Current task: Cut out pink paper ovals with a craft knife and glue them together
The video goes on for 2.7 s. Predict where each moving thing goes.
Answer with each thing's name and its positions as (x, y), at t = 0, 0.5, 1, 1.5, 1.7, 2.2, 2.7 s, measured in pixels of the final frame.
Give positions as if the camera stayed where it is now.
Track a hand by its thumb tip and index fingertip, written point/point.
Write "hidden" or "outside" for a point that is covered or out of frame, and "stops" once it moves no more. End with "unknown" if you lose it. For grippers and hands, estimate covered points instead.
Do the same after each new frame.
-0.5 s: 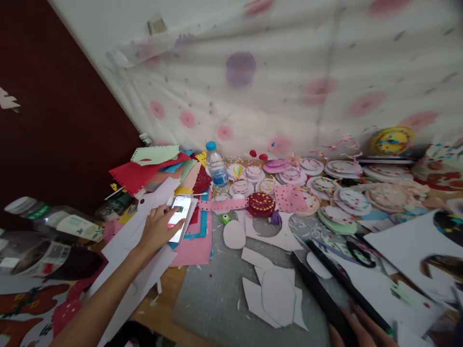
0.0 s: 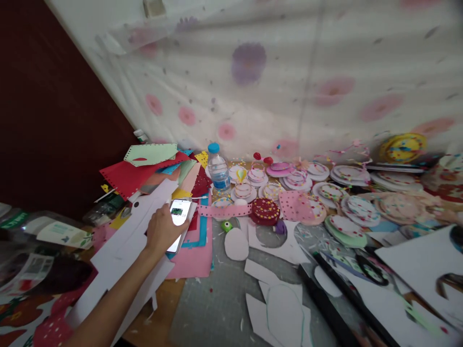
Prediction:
black craft knife: hidden (340, 331) outside outside (378, 342) outside outside
pale pink paper piece with a drawn oval: (281, 310) (281, 310) (280, 305) (280, 302) (281, 337) (279, 326) (273, 308)
left hand: (187, 218)/(170, 207) (189, 219)/(169, 208) (291, 345)/(285, 295) (270, 332)/(292, 324) (251, 310)/(259, 300) outside (272, 345)/(286, 302)

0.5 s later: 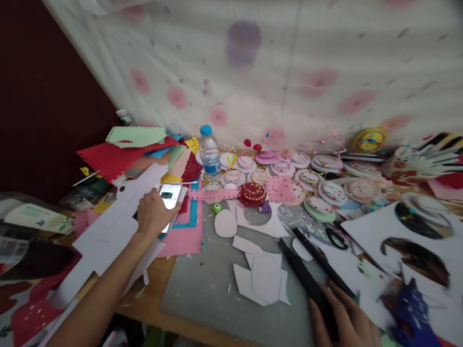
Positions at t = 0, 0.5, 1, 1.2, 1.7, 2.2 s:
black craft knife: (310, 287) (369, 317) (374, 310) (337, 284) (353, 287) (362, 323)
pale pink paper piece with a drawn oval: (263, 275) (263, 273) (263, 267) (263, 294) (261, 284) (257, 277)
left hand: (179, 202)/(158, 192) (270, 301)/(267, 262) (254, 289)/(273, 278) (238, 272)/(245, 264) (255, 308)/(280, 299) (254, 304)/(268, 269)
right hand: (313, 306)/(321, 288) (368, 340)/(361, 317) (340, 305)/(343, 308) (309, 289)/(311, 283) (325, 286)/(327, 291) (354, 325)/(340, 320)

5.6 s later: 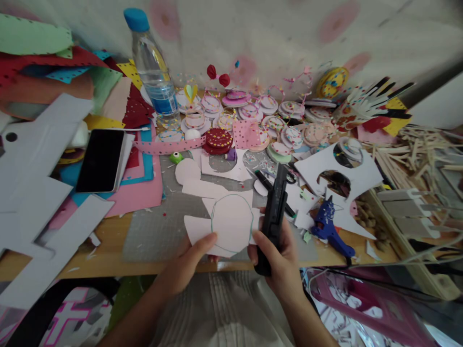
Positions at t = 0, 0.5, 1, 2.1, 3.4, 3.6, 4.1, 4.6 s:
black craft knife: (273, 220) (265, 219) (258, 228) (254, 222) (255, 211) stops
pale pink paper piece with a drawn oval: (229, 223) (225, 207) (233, 231) (232, 238) (208, 254) (209, 260) (213, 263) (206, 244)
left hand: (212, 231)/(216, 242) (216, 233)/(226, 227) (227, 246)/(236, 254) (187, 249)/(224, 244) (214, 246)/(218, 239) (215, 252)/(220, 245) (216, 256)/(226, 247) (214, 232)/(216, 229)
right hand: (255, 228)/(260, 212) (255, 224)/(256, 211) (243, 227)/(247, 221) (240, 231)/(242, 222) (234, 252)/(247, 277) (238, 256)/(247, 282) (245, 262)/(245, 288) (240, 264)/(232, 270)

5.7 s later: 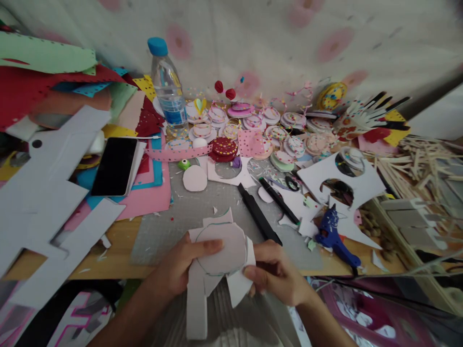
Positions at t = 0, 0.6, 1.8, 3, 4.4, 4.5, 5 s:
black craft knife: (260, 217) (260, 217) (280, 225) (269, 246) (276, 227) stops
pale pink paper piece with a drawn oval: (219, 252) (216, 246) (217, 233) (217, 232) (217, 264) (214, 269) (215, 261)
left hand: (224, 243)/(228, 242) (224, 240)/(223, 243) (216, 259)/(221, 211) (213, 257)/(220, 211) (200, 239)/(209, 244) (211, 252)/(212, 255) (217, 252)/(200, 269)
right hand: (244, 268)/(243, 289) (238, 253)/(246, 272) (286, 236)/(275, 216) (286, 257)/(255, 236) (234, 258)/(232, 266) (229, 268)/(232, 274) (233, 255)/(252, 277)

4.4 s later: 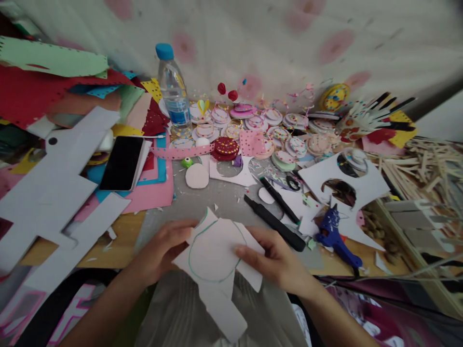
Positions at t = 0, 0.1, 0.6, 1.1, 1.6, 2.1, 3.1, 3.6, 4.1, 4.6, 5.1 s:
black craft knife: (276, 224) (276, 224) (276, 224) (276, 224) (276, 224) (276, 224) (276, 224) (276, 224) (276, 224) (269, 219) (291, 226)
pale pink paper piece with a drawn oval: (216, 254) (212, 259) (214, 252) (207, 232) (228, 258) (233, 272) (212, 229) (210, 226) (210, 252) (201, 229) (200, 228)
small pale pink paper scrap: hidden hidden (242, 258) (305, 214) hidden hidden hidden hidden hidden hidden hidden
left hand: (200, 230)/(209, 237) (210, 242)/(211, 246) (216, 243)/(200, 259) (204, 213)/(206, 226) (217, 230)/(216, 251) (216, 246)/(207, 271) (207, 226)/(211, 231) (212, 236)/(215, 244) (195, 220)/(208, 224) (200, 229)/(196, 215) (204, 230)/(192, 217)
right hand: (231, 247)/(230, 257) (226, 256)/(229, 264) (231, 247)/(249, 268) (295, 217)/(292, 217) (240, 239)/(248, 253) (237, 254)/(241, 263) (234, 251)/(234, 271) (235, 245)/(234, 266) (239, 253)/(252, 269) (268, 228)/(273, 215) (284, 234)/(277, 229)

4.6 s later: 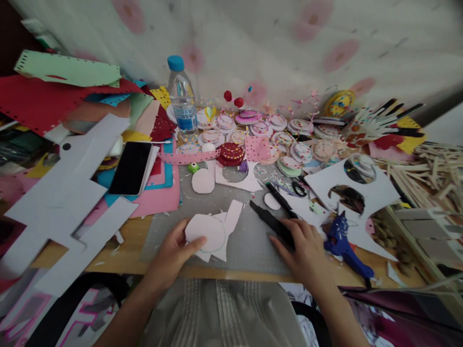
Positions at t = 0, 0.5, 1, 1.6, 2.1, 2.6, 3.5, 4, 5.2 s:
black craft knife: (276, 226) (299, 234) (256, 248) (266, 272) (266, 255) (263, 241) (269, 237) (266, 271) (256, 268)
pale pink paper piece with a drawn oval: (208, 234) (207, 233) (218, 254) (221, 286) (220, 240) (222, 242) (229, 244) (223, 250) (221, 248)
left hand: (207, 235)/(203, 220) (212, 236)/(199, 222) (216, 258)/(222, 271) (216, 285)/(215, 280) (233, 252)/(227, 263) (226, 242)/(225, 244) (241, 260)/(225, 214) (253, 289)/(217, 212) (242, 279)/(218, 219)
right hand: (275, 234)/(280, 221) (293, 242)/(284, 236) (245, 255)/(245, 243) (251, 280)/(248, 258) (253, 254)/(252, 240) (252, 243)/(251, 235) (269, 241)/(258, 234) (267, 281)/(257, 260) (261, 282)/(251, 256)

